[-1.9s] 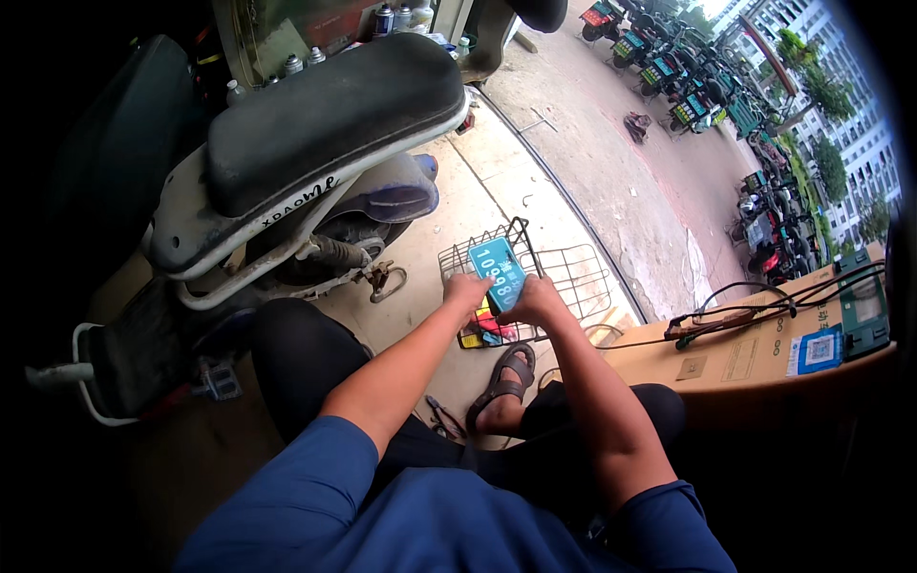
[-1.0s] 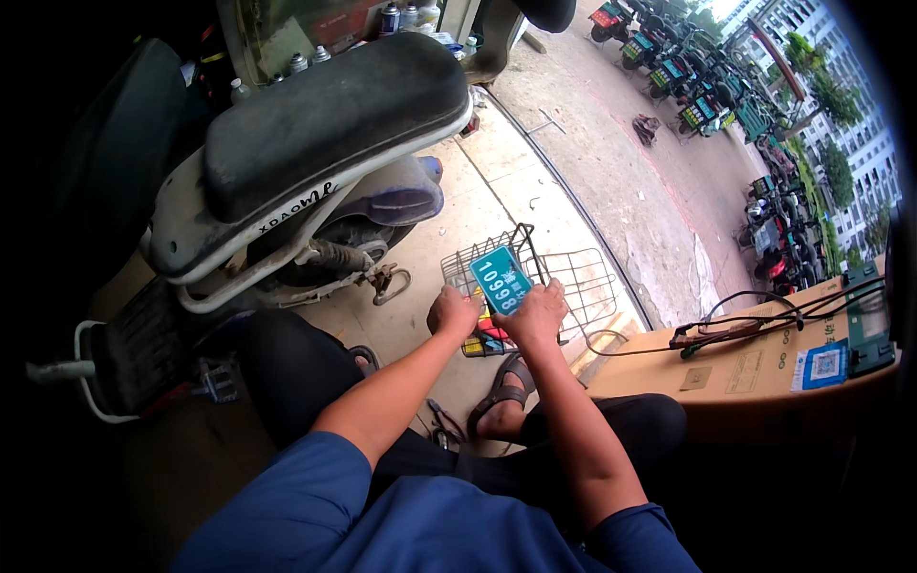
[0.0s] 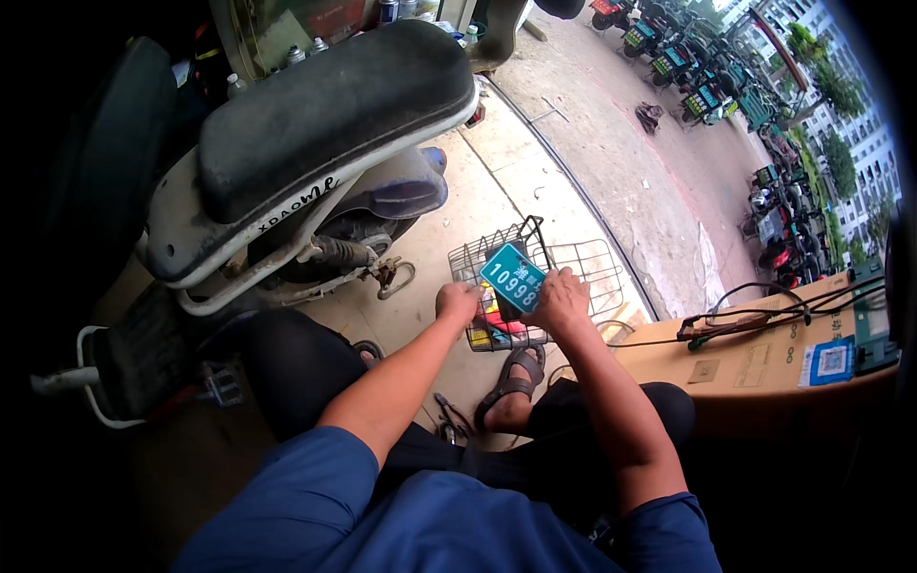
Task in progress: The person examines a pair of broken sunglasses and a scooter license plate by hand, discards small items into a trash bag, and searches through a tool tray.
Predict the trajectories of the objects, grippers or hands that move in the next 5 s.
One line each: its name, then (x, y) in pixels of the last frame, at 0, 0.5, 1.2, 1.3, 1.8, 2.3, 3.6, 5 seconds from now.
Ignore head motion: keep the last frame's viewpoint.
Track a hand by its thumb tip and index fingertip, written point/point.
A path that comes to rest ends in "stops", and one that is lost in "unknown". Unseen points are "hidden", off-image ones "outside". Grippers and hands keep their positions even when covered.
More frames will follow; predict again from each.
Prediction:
teal license plate with metal back: (513, 278) (524, 278) (540, 262) (547, 254) (532, 287) (542, 313) (495, 281) (452, 371)
wire bike basket with lid: (502, 288) (503, 287) (506, 285) (505, 284) (521, 288) (521, 288) (518, 282) (516, 278)
left hand: (482, 289)/(479, 300) (482, 289)/(477, 299) (484, 285)/(478, 293) (481, 282)/(473, 290) (525, 252)/(523, 252) (530, 295)/(527, 280) (456, 201)/(474, 213) (454, 314)/(449, 326)
right hand: (524, 318)/(552, 286) (554, 312)/(561, 270) (549, 298)/(565, 281) (551, 291)/(568, 270) (567, 292)/(550, 299) (555, 307)/(552, 316) (557, 321)/(545, 323) (651, 261)/(621, 253)

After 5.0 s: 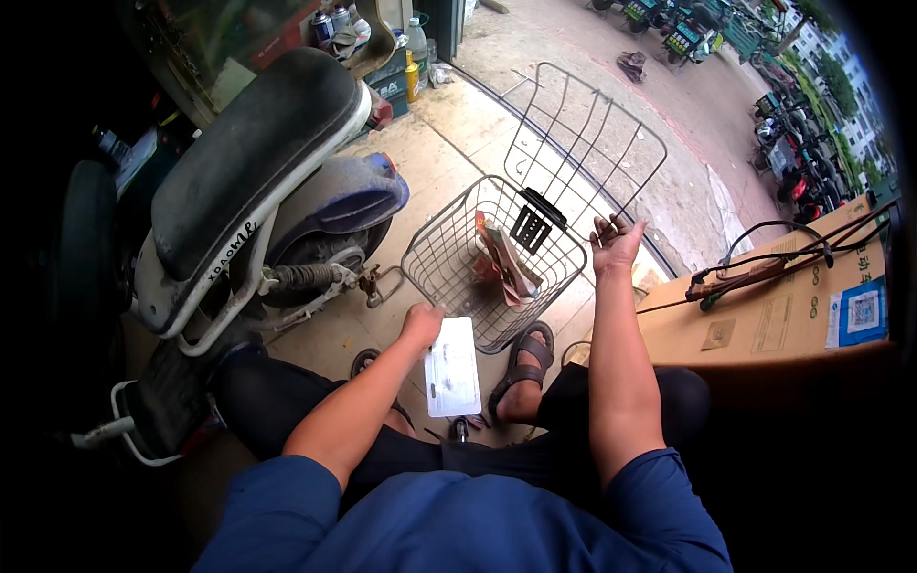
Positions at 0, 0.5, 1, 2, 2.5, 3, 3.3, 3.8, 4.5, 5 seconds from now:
teal license plate with metal back: (451, 367) (438, 357) (459, 334) (419, 329) hidden outside outside outside outside outside
wire bike basket with lid: (494, 264) (513, 246) (508, 229) (532, 207) (645, 84) (722, 61) (709, 49) (634, 5) (535, 13) (513, 16)
left hand: (443, 310)/(442, 322) (445, 278)/(435, 286) (393, 237)/(418, 249) (353, 179)/(385, 225) unknown
right hand: (642, 217)/(609, 215) (562, 266)/(557, 287) (561, 242)/(573, 245) (570, 286)/(573, 292) (671, 163)/(655, 176) (733, 106)/(716, 100) (713, 76)/(702, 68) (648, 21)/(639, 25) (551, 22)/(548, 30) (529, 22)/(532, 32)

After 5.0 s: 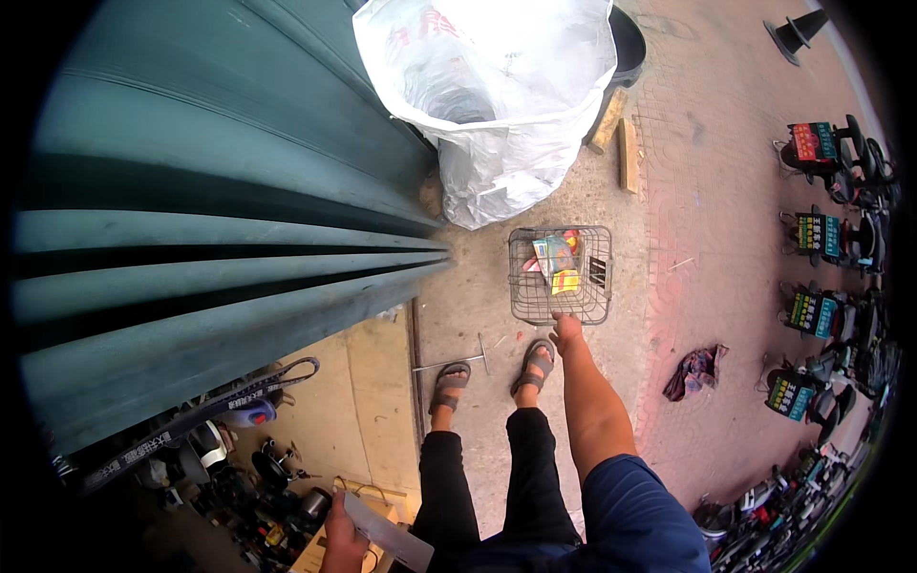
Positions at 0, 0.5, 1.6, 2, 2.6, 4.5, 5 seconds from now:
teal license plate with metal back: (387, 533) (517, 470) (597, 417) (614, 411) (612, 417) outside (239, 550)
small metal screws: hidden hidden (411, 100) (419, 49) hidden hidden hidden
left hand: (336, 490)/(352, 493) (462, 401)/(482, 413) (431, 152)/outside (436, 90)/outside (463, 77)/(422, 32) outside outside
right hand: (550, 316)/(560, 312) (506, 466)/(497, 450) (607, 406)/(601, 400) (627, 397)/(620, 391) (626, 401)/(619, 397) outside (232, 548)/(236, 542)

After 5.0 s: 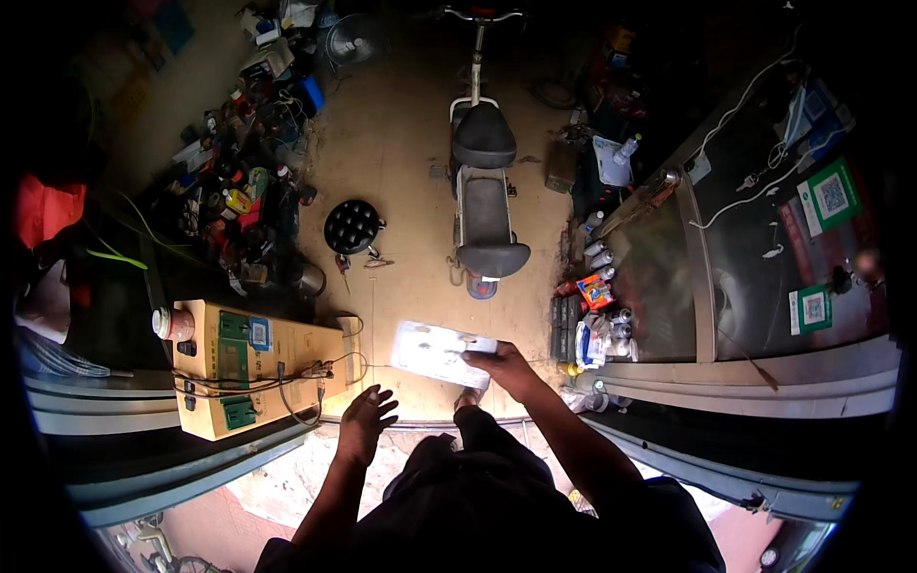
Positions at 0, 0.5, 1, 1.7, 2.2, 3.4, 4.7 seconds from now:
teal license plate with metal back: (443, 354) (333, 264) (339, 182) (375, 168) (390, 129) (404, 129) outside
left hand: (373, 396)/(381, 387) (307, 283)/(302, 282) (316, 203)/(313, 193) (346, 170)/(349, 168) (368, 113)/(371, 113) (378, 120)/(385, 117) (349, 9)/(353, 11)
right hand: (465, 359)/(460, 352) (508, 242)/(502, 265) (510, 251)/(516, 273) (434, 243)/(443, 252) (444, 239)/(464, 232) (432, 238)/(437, 256) outside

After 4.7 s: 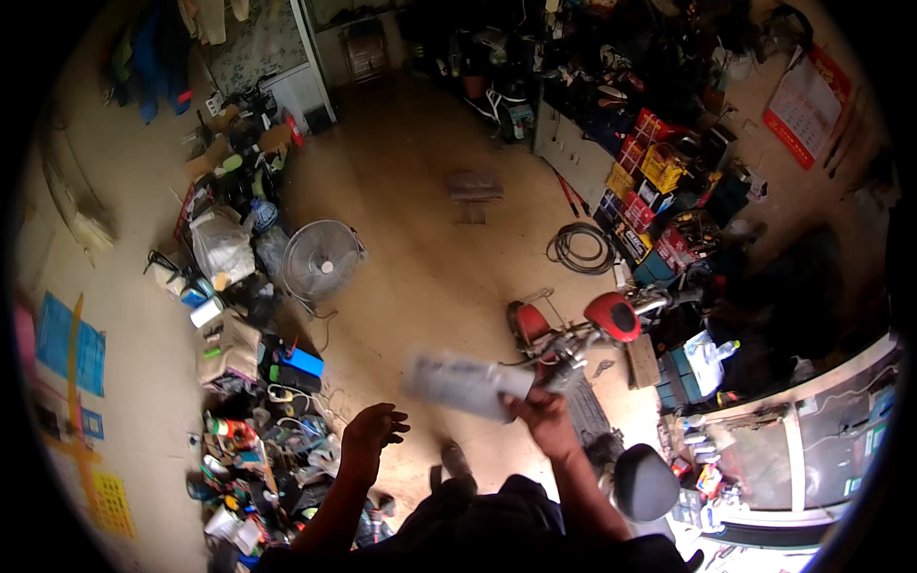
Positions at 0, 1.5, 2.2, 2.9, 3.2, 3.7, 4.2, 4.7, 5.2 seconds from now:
teal license plate with metal back: (467, 385) (591, 106) (594, 85) (523, 73) (495, 45) (497, 0) hidden hidden hidden
left hand: (390, 419)/(396, 410) (371, 168)/(373, 170) (391, 186)/(390, 191) (416, 160)/(416, 162) (397, 137)/(397, 138) (410, 113)/(409, 113) (422, 84)/(420, 86) (447, 67)/(450, 70) (458, 58)/(462, 62)
right hand: (511, 399)/(506, 390) (566, 127)/(585, 124) (591, 94)/(592, 95) (526, 78)/(526, 79) (496, 48)/(498, 50) (498, 3)/(500, 4) outside outside outside

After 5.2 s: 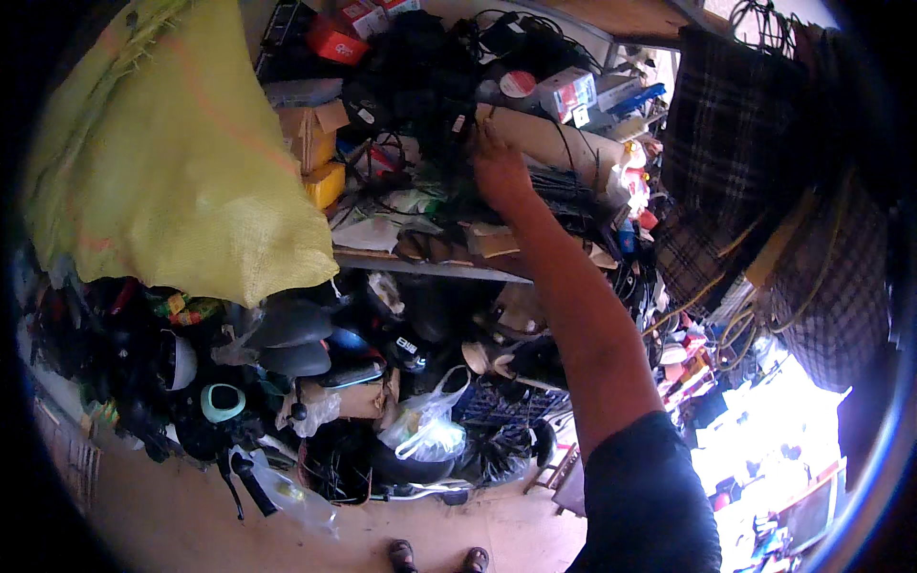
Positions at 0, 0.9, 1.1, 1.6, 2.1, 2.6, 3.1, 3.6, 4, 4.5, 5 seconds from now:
electric scooter with black seat: (744, 462) (744, 462) (744, 462) (744, 462) (744, 462) (744, 462) (805, 450) (805, 444) (796, 441) (775, 447) (784, 440)
left hand: (400, 545)/(395, 534) (657, 557)/(650, 555) (676, 548)/(681, 560) (674, 508)/(668, 514) (747, 496)/(742, 499) (772, 482)/(768, 482) (802, 476)/(798, 475) (801, 475)/(800, 473) (800, 473)/(800, 469) (790, 483)/(794, 475) (790, 485)/(793, 483)
right hand: (484, 166)/(473, 143) outside/(632, 562) (675, 563)/(677, 551) outside outside (765, 535)/(761, 538) (747, 572)/outside (781, 517)/(778, 520) (789, 487)/(786, 491) (790, 451)/(790, 452) (791, 427)/(789, 428)

